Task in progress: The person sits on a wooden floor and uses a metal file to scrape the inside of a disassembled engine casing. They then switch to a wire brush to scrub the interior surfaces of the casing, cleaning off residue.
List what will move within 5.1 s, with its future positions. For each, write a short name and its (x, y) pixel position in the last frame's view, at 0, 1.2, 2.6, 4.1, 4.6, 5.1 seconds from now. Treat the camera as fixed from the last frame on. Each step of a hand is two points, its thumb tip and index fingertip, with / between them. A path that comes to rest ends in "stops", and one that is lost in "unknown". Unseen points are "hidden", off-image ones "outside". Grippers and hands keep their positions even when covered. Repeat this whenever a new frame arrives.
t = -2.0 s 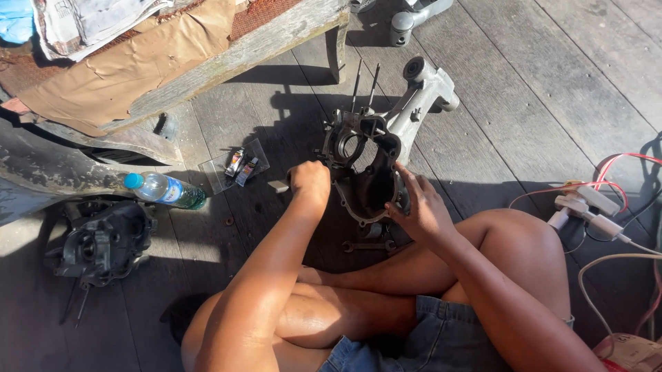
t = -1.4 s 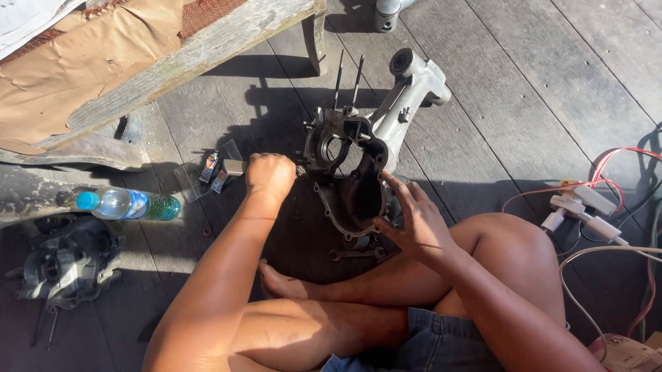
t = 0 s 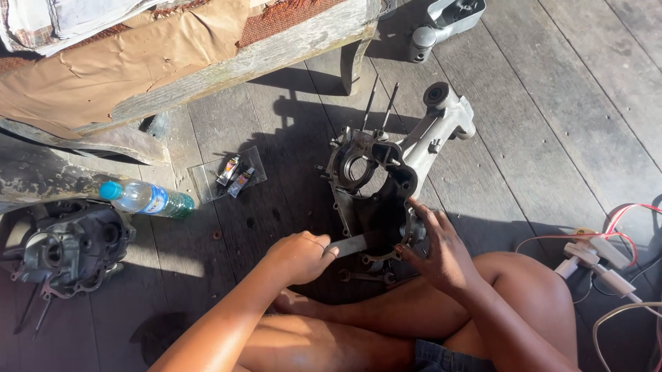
grey engine casing half with long arm and studs: (391, 174) (389, 193) (391, 178) (392, 182) (389, 176) (386, 177)
wire brush with long flat handle: (339, 248) (334, 234) (334, 215) (333, 230) (341, 234) (342, 205)
left hand: (330, 249)/(317, 258) (315, 243)/(320, 230) (326, 217)/(326, 210) (318, 238)/(322, 226) (324, 232)/(331, 229) (335, 214)/(347, 206)
right hand: (396, 249)/(411, 195) (398, 274)/(417, 215) (385, 262)/(408, 195) (397, 269)/(409, 203) (390, 262)/(412, 192) (397, 267)/(415, 197)

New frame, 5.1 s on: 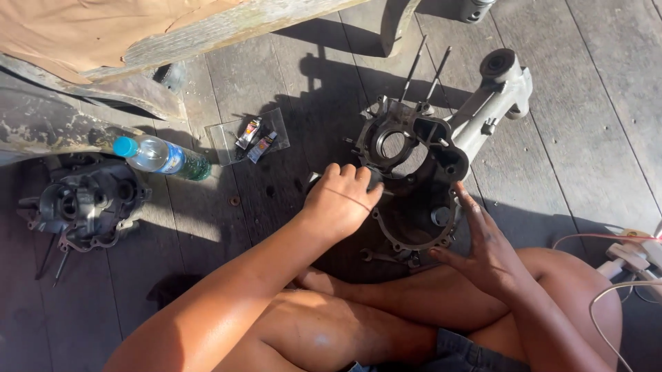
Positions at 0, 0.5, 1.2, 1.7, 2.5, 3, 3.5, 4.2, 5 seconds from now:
grey engine casing half with long arm and studs: (429, 155) (428, 156) (429, 154) (427, 152) (433, 153) (428, 155) (420, 160) (443, 156) (461, 162)
wire brush with long flat handle: (372, 181) (393, 192) (387, 207) (381, 198) (381, 210) (382, 211) (388, 207) (414, 214) (419, 184)
left hand: (364, 189)/(377, 182) (393, 197)/(389, 196) (385, 219)/(381, 208) (373, 202)/(379, 193) (366, 215)/(376, 206) (366, 218)/(363, 212) (366, 220)/(365, 215) (405, 208)/(399, 215) (401, 185)/(398, 184)
right hand: (428, 254)/(458, 180) (431, 254)/(458, 182) (440, 255)/(463, 183) (437, 256)/(458, 186) (421, 267)/(429, 228) (441, 229)/(445, 233) (469, 199)/(473, 185) (461, 193)/(459, 182) (465, 198)/(463, 187)

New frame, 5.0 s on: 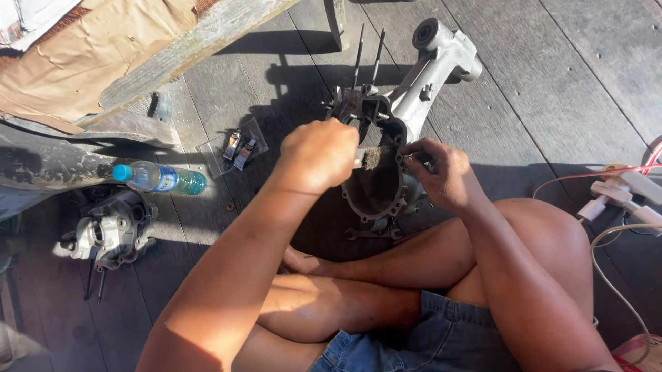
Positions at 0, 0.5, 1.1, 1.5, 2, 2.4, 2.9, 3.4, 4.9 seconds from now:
grey engine casing half with long arm and studs: (393, 129) (389, 130) (392, 129) (390, 130) (386, 128) (391, 131) (409, 117) (404, 109) (400, 130)
wire brush with long flat handle: (358, 158) (361, 159) (364, 156) (366, 183) (301, 128) (326, 150) (353, 100) (372, 104) (525, 137)
left hand: (339, 162)/(339, 161) (343, 167)/(343, 162) (349, 155)/(350, 155) (348, 178)/(349, 197) (326, 146)/(300, 142) (352, 161)/(333, 152) (357, 141)/(340, 116) (358, 137)/(349, 115) (377, 169)/(353, 138)
right hand: (408, 163)/(407, 153) (413, 160)/(407, 152) (419, 160)/(410, 151) (421, 160)/(412, 151) (387, 162)/(425, 115) (399, 168)/(426, 117) (403, 187)/(415, 165) (393, 160)/(412, 159) (486, 202)/(482, 200)

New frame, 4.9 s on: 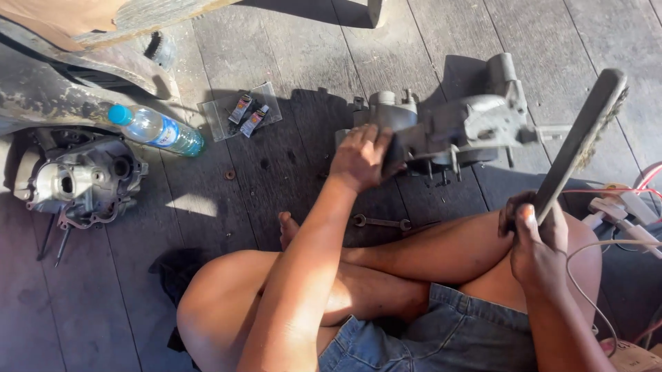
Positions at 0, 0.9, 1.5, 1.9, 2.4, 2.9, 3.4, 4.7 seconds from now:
grey engine casing half with long arm and studs: (440, 126) (438, 89) (415, 57) (430, 71) (429, 71) (421, 76) stops
wire brush with long flat handle: (574, 150) (439, 185) (414, 162) (407, 168) (395, 168) (401, 161) (391, 174) (387, 166)
left hand: (406, 162)/(386, 127) (385, 123)/(363, 109) (379, 110)/(349, 102) (390, 127)/(365, 94) (370, 134)/(359, 108) (347, 151)/(355, 117) (342, 139)/(353, 120) (336, 137)/(351, 121)
right hand: (522, 207)/(517, 204) (437, 234)/(445, 206) (419, 202)/(429, 170) (413, 191)/(410, 158) (405, 194)/(399, 161) (410, 188)/(401, 155) (389, 204)/(389, 166) (390, 191)/(389, 160)

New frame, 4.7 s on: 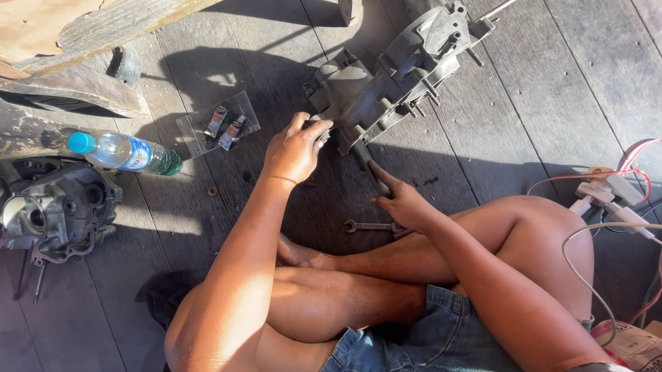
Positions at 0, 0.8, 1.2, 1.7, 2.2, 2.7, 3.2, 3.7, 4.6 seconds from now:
wire brush with long flat handle: (370, 170) (395, 162) (394, 151) (417, 143) (408, 153) (389, 173) (405, 140) (402, 140) (399, 154)
right hand: (375, 196)/(372, 164) (396, 186)/(391, 149) (409, 176)/(390, 143) (427, 173)/(421, 141) (421, 186)/(417, 156) (409, 200)/(393, 169) (409, 161)/(400, 129) (407, 164)/(401, 134) (415, 185)/(406, 153)

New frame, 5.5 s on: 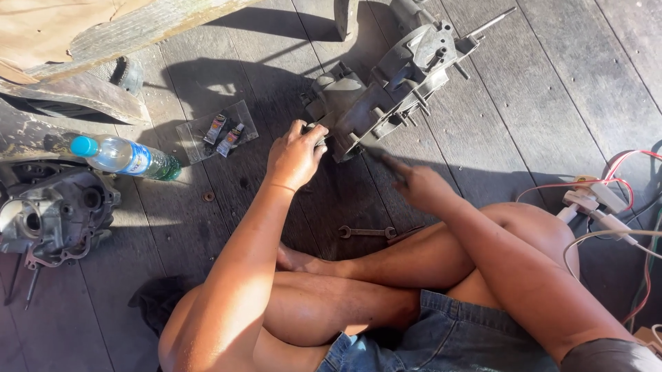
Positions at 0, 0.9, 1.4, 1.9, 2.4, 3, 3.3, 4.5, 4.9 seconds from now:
wire brush with long flat handle: (388, 163) (390, 156) (378, 169) (367, 179) (360, 191) (370, 174) (374, 186) (388, 169) (387, 167)
right hand: (396, 184)/(386, 156) (401, 179)/(389, 153) (381, 195)/(379, 160) (362, 206)/(361, 168) (358, 206)/(359, 172) (371, 200)/(371, 165) (373, 198)/(365, 161) (386, 192)/(386, 186) (381, 190)/(377, 172)

